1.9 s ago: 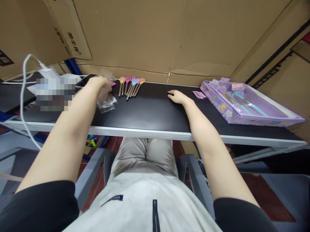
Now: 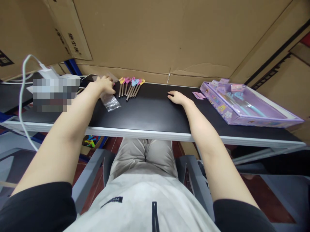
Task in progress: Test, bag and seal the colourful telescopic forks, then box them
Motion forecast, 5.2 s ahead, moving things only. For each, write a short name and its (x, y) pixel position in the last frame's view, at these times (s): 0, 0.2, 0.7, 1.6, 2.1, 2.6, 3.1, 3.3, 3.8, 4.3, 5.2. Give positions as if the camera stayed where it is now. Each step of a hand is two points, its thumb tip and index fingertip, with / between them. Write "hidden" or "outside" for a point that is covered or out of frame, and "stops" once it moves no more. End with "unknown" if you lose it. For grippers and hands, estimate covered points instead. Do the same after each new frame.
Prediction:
yellow claw fork with telescopic metal shaft: (121, 86) (121, 86) (121, 86) (121, 86) (121, 84) (120, 85) (126, 78) (129, 78) (122, 77) (156, 85) (171, 86)
yellow handle sleeve: hidden hidden hidden (115, 83) hidden hidden hidden hidden (121, 81) (146, 89) (137, 86)
clear plastic bag of handles: (108, 94) (106, 95) (102, 95) (102, 95) (98, 93) (98, 93) (100, 91) (101, 91) (99, 93) stops
left hand: (118, 95)/(116, 88) (118, 95)/(118, 88) (114, 93)/(114, 87) (117, 78)/(113, 80) (129, 80)/(116, 80) (122, 90)/(118, 87) (126, 85)/(123, 83) (129, 84)/(125, 83) (124, 84)/(119, 83) (147, 91)/(147, 87) (140, 89)/(142, 85)
right hand: (168, 96)/(166, 92) (168, 96)/(166, 92) (168, 96)/(167, 93) (168, 96)/(166, 93) (168, 96)/(166, 93) (167, 96)/(165, 93) (168, 96)/(166, 92) (168, 96)/(166, 92) (168, 96)/(166, 93) (160, 92)/(156, 78) (167, 87)/(165, 85)

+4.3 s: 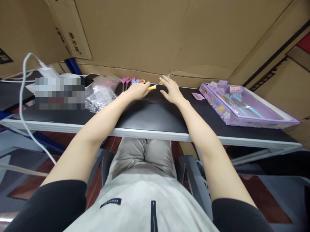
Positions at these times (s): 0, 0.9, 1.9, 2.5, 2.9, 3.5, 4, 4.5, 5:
yellow claw fork with telescopic metal shaft: (156, 85) (171, 87) (168, 86) (168, 87) (169, 87) (169, 86) stops
yellow handle sleeve: (147, 89) (137, 86) (139, 87) (139, 89) (139, 88) (139, 87) (138, 87) (137, 79) (138, 77)
left hand: (148, 91)/(148, 88) (141, 89)/(143, 85) (143, 89)/(143, 88) (143, 90)/(141, 89) (143, 90)/(140, 89) (143, 89)/(141, 87) (144, 89)/(142, 87) (135, 81)/(134, 78) (134, 80)/(129, 72)
right hand: (160, 92)/(156, 78) (167, 88)/(166, 86) (166, 87)/(163, 87) (166, 89)/(163, 89) (166, 88)/(164, 89) (166, 87)/(164, 88) (164, 87)/(162, 89) (165, 86)/(163, 85) (166, 86)/(163, 83)

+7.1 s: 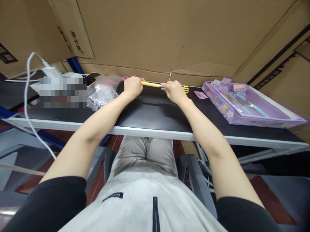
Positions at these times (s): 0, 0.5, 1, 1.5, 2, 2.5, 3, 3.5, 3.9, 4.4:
yellow claw fork with telescopic metal shaft: (170, 87) (168, 88) (168, 87) (169, 87) (167, 87) (160, 79) (166, 77) (169, 79) stops
yellow handle sleeve: (149, 84) (148, 85) (146, 84) (147, 84) (145, 85) (136, 81) (142, 81) (144, 84) (144, 85) (145, 82)
right hand: (161, 88)/(158, 86) (158, 89)/(156, 87) (158, 88)/(156, 87) (160, 88)/(157, 87) (160, 88)/(157, 86) (162, 83)/(160, 84) (164, 71)/(167, 79) (165, 71)/(168, 79) (164, 73)/(170, 81) (167, 73)/(171, 78)

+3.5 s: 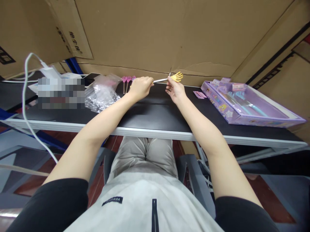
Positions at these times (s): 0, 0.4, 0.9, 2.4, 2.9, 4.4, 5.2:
yellow claw fork with telescopic metal shaft: (168, 79) (168, 80) (169, 78) (171, 72) (171, 74) (173, 76) (168, 79)
yellow handle sleeve: (143, 84) (143, 85) (144, 82) (133, 75) (125, 76) (127, 81) (138, 84)
left hand: (150, 84)/(152, 85) (150, 85)/(152, 85) (150, 83)/(151, 83) (140, 75)/(141, 76) (132, 75)/(132, 76) (137, 83)/(134, 84) (146, 84)/(146, 85)
right hand: (163, 71)/(167, 79) (163, 73)/(169, 81) (166, 73)/(170, 78) (182, 62)/(184, 73) (193, 69)/(196, 75) (192, 65)/(194, 75) (165, 71)/(171, 79)

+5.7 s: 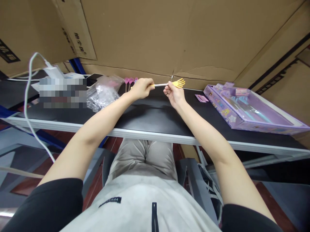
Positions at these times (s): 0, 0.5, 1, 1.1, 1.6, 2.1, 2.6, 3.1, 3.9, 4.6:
yellow claw fork with telescopic metal shaft: (169, 84) (168, 85) (168, 86) (168, 86) (168, 86) (169, 84) (170, 84) (168, 83) (170, 79) (173, 77)
yellow handle sleeve: (145, 87) (145, 87) (145, 87) (144, 87) (143, 87) (145, 88) (146, 86) (143, 85) (134, 80) (135, 78)
left hand: (153, 88)/(153, 89) (154, 89)/(154, 88) (154, 89)/(154, 89) (154, 89)/(154, 89) (153, 90)/(151, 90) (152, 89)/(149, 91) (153, 87)/(152, 88) (149, 85)/(149, 86) (140, 81)/(141, 82) (142, 79)/(143, 80)
right hand: (164, 76)/(168, 84) (161, 77)/(169, 85) (161, 77)/(168, 85) (161, 77)/(168, 85) (162, 78)/(168, 85) (165, 77)/(169, 85) (165, 75)/(171, 84) (164, 75)/(169, 84) (185, 66)/(182, 79) (188, 66)/(188, 78)

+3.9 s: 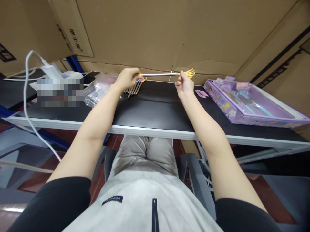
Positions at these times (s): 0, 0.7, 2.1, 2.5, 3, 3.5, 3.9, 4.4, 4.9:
yellow claw fork with telescopic metal shaft: (169, 75) (172, 72) (175, 74) (176, 74) (178, 75) (177, 75) (170, 79) (168, 79) (168, 80)
yellow handle sleeve: (133, 76) (133, 74) (123, 74) (117, 72) (121, 73) (128, 75) (146, 82) (145, 84) (144, 84)
left hand: (139, 77)/(140, 79) (140, 75)/(142, 77) (136, 76)/(139, 77) (129, 74)/(131, 74) (127, 74)/(127, 74) (135, 77)/(136, 78) (152, 84)/(152, 85) stops
right hand: (185, 60)/(181, 74) (187, 61)/(187, 72) (195, 65)/(200, 75) (206, 69)/(209, 75) (209, 72)/(212, 76) (195, 64)/(199, 76) (167, 67)/(174, 79) (167, 66)/(172, 79) (165, 68)/(172, 80)

